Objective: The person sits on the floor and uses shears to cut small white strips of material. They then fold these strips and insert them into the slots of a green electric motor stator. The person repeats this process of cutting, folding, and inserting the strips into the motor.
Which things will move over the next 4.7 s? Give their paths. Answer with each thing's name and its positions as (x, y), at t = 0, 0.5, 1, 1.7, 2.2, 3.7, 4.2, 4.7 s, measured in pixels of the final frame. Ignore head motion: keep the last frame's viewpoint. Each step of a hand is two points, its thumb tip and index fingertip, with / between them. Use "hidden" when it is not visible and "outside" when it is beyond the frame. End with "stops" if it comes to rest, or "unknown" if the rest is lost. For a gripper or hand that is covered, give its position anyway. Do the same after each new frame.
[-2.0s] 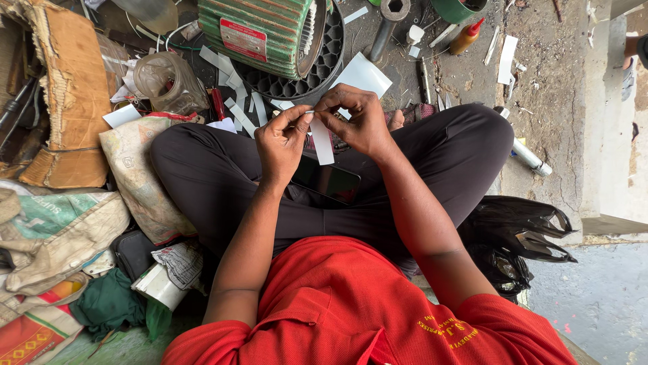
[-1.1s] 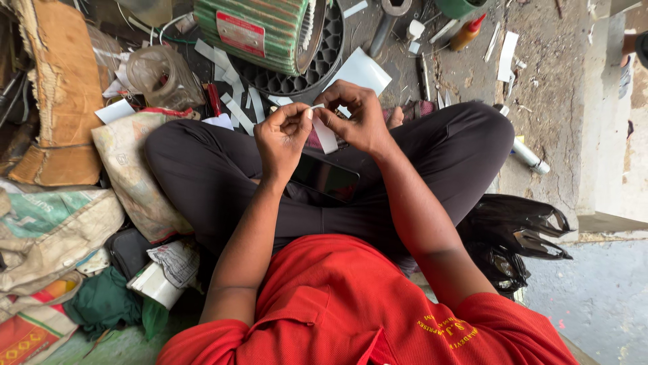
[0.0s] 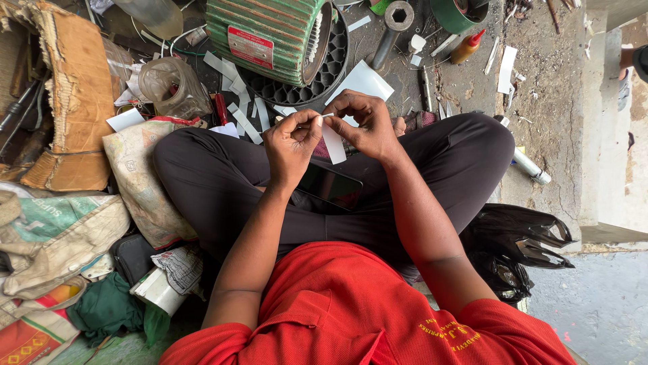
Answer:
white insulation strip: (332, 140) (336, 140) (336, 149) (334, 140) (339, 142) (333, 125) (337, 130) (328, 133)
right hand: (327, 121)/(328, 117) (329, 117)/(329, 115) (328, 121)/(332, 115) (339, 121)/(338, 117) (336, 121)/(337, 118) (336, 121)/(341, 116) (341, 122)/(347, 118) (335, 120)/(335, 108)

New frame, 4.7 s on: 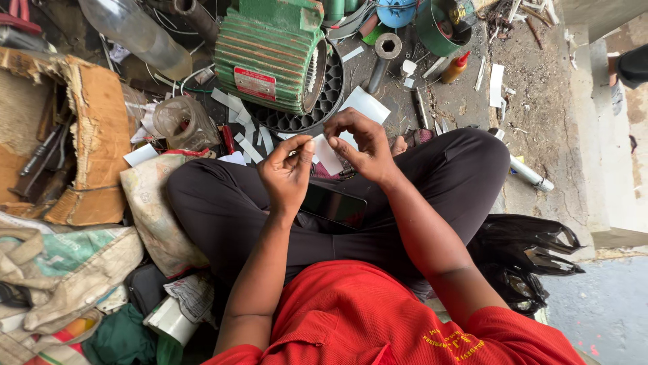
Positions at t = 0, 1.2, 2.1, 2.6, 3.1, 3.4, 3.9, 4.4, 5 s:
white insulation strip: (326, 154) (329, 141) (331, 140) (342, 140) (325, 127) (328, 156) (330, 169) (333, 166) (333, 161)
left hand: (311, 145)/(308, 138) (321, 138)/(316, 132) (316, 138)/(312, 130) (333, 140)/(327, 128) (301, 146)/(300, 143) (316, 151)/(309, 134) (317, 145)/(315, 135) (322, 144)/(318, 136) (325, 143)/(320, 137)
right hand: (331, 142)/(331, 131) (335, 137)/(336, 133) (346, 137)/(347, 132) (344, 127)/(347, 125) (349, 124)/(348, 115) (339, 132)/(342, 128) (329, 148)/(324, 139) (329, 141)/(330, 136) (330, 142)/(333, 137)

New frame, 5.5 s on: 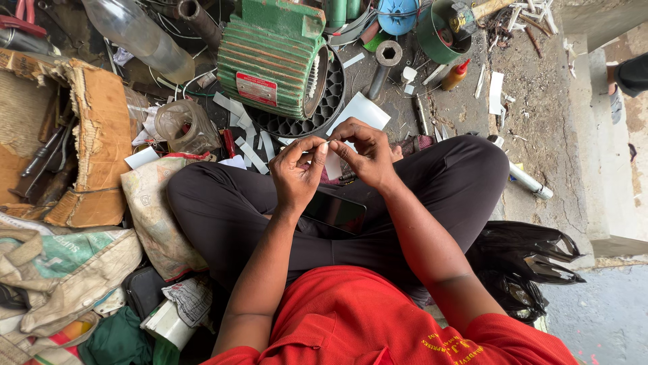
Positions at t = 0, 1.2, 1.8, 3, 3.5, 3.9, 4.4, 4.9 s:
white insulation strip: (332, 162) (307, 157) (318, 154) (352, 153) (319, 153) (323, 156) (309, 153) (311, 149)
left hand: (324, 146)/(323, 141) (297, 153)/(297, 147) (315, 160)/(312, 155) (301, 149)/(300, 143) (316, 159)/(308, 151) (321, 161)/(300, 169) (306, 158)/(289, 155) (313, 156)/(309, 146)
right hand: (332, 147)/(332, 143) (370, 128)/(372, 123) (322, 158)/(322, 151) (356, 142)/(357, 141) (324, 155)/(324, 150) (329, 158)/(331, 154) (321, 165)/(317, 153) (319, 161)/(314, 139)

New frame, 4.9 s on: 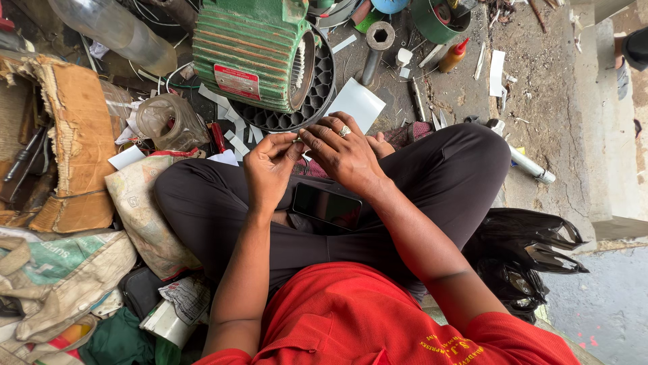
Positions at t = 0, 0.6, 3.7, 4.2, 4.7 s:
white insulation strip: (299, 139) (299, 142) (318, 73) (323, 75) (296, 115)
green electric motor stator: (253, 60) (253, 60) hidden (243, 62) (237, 84)
right hand: (308, 151)/(300, 128) (310, 157)/(301, 138) (315, 78)/(317, 65) (319, 81)/(323, 66) (297, 120)/(297, 112)

